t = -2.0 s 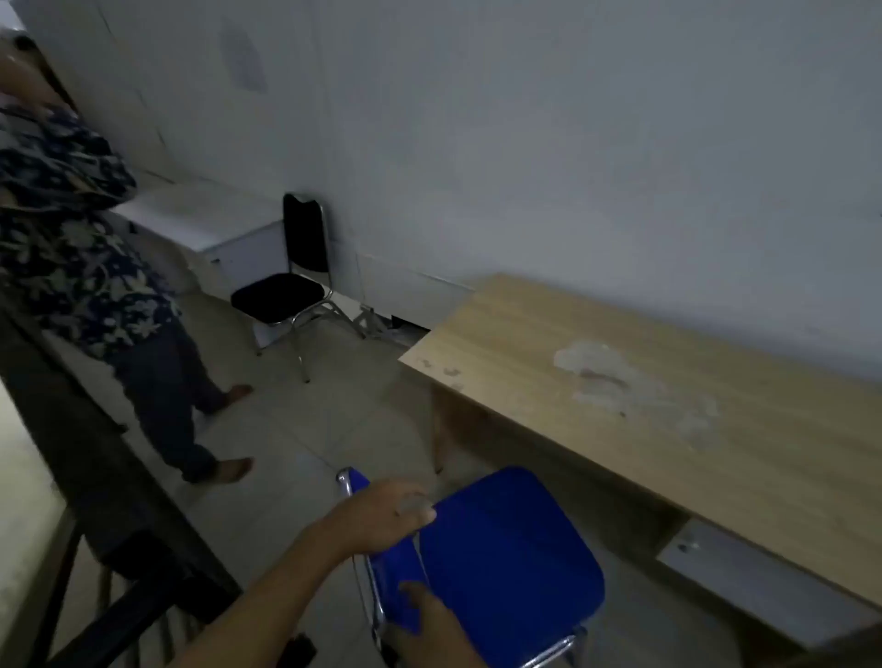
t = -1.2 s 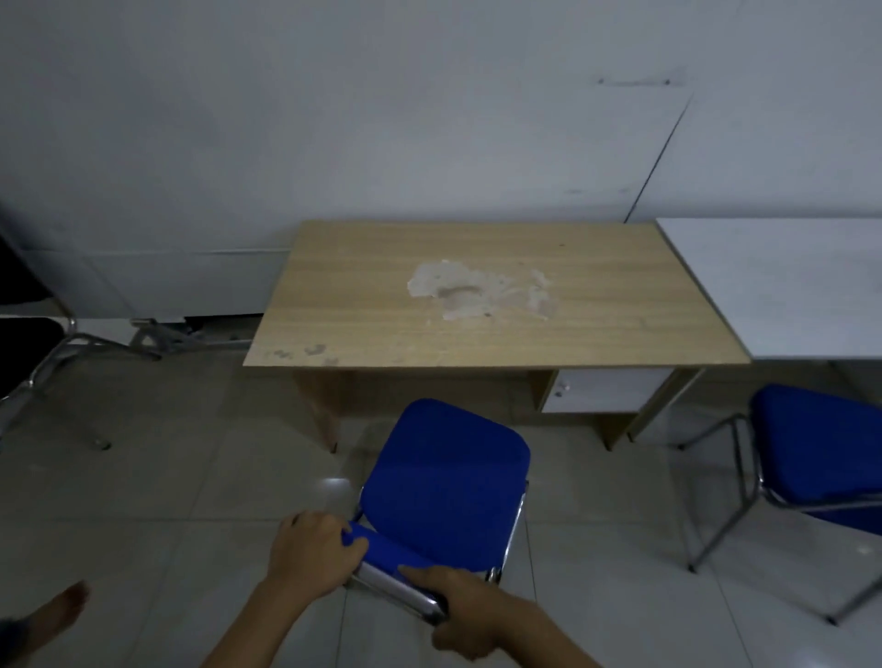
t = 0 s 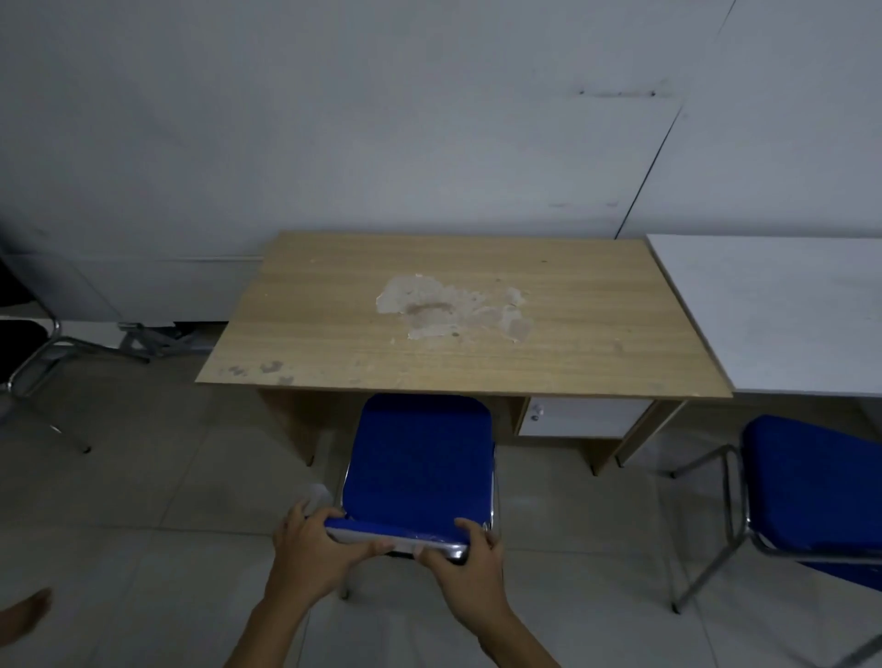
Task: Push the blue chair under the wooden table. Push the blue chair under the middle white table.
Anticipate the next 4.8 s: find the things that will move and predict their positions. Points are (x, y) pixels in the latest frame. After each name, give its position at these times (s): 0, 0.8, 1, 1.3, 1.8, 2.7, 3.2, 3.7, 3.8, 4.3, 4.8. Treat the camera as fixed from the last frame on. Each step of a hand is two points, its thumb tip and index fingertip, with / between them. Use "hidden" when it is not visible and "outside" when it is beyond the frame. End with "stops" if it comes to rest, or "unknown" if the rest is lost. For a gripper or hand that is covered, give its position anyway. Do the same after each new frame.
blue chair with chrome frame: (418, 479) (411, 443) (409, 438) (409, 426) stops
blue chair with chrome frame: (816, 496) (816, 496) (816, 496) (816, 496) (816, 496) (830, 506) (840, 511) (866, 489) (872, 488) (874, 467) (862, 438)
left hand: (393, 537)/(348, 528) (383, 396)/(350, 401) (384, 381)/(354, 391) (415, 401)/(392, 393) (739, 490)/(709, 478) outside outside outside outside outside outside
right hand: (419, 548)/(453, 520) (412, 405)/(440, 393) (416, 389)/(444, 379) (462, 410)/(479, 398) (805, 479)/(807, 457) outside outside outside outside outside outside

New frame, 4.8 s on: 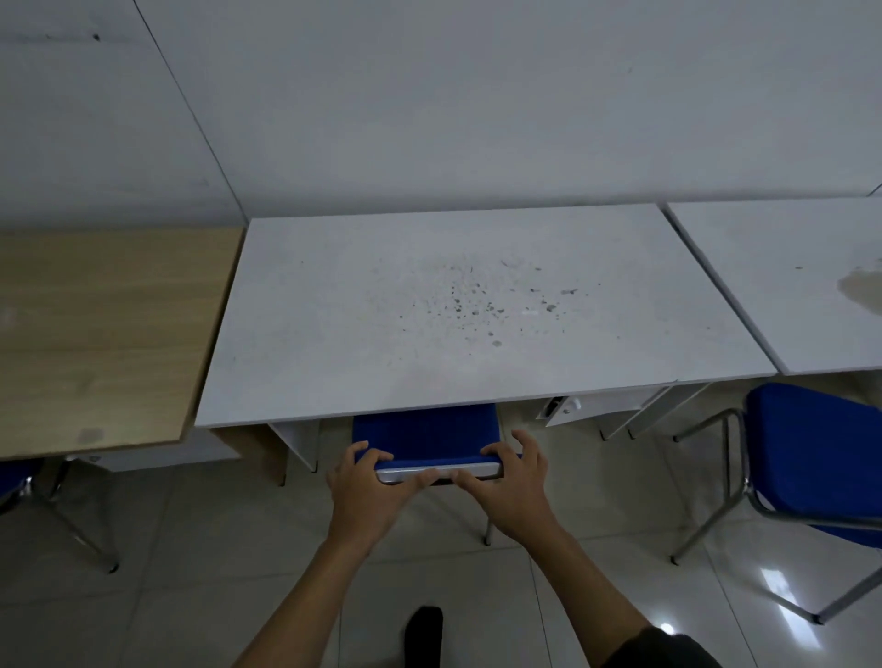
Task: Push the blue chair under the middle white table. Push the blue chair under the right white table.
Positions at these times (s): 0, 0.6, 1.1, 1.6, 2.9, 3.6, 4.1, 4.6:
blue chair with chrome frame: (429, 443) (425, 434) (530, 420) stops
blue chair with chrome frame: (820, 461) (820, 461) (820, 461) (820, 461) (856, 477) (876, 468) (862, 452) (833, 421)
left hand: (433, 472)/(397, 463) (429, 417)/(397, 416) (665, 443)/(642, 427) outside outside outside outside outside
right hand: (454, 474)/(477, 453) (471, 417)/(492, 396) (691, 459)/(704, 427) outside outside outside outside outside

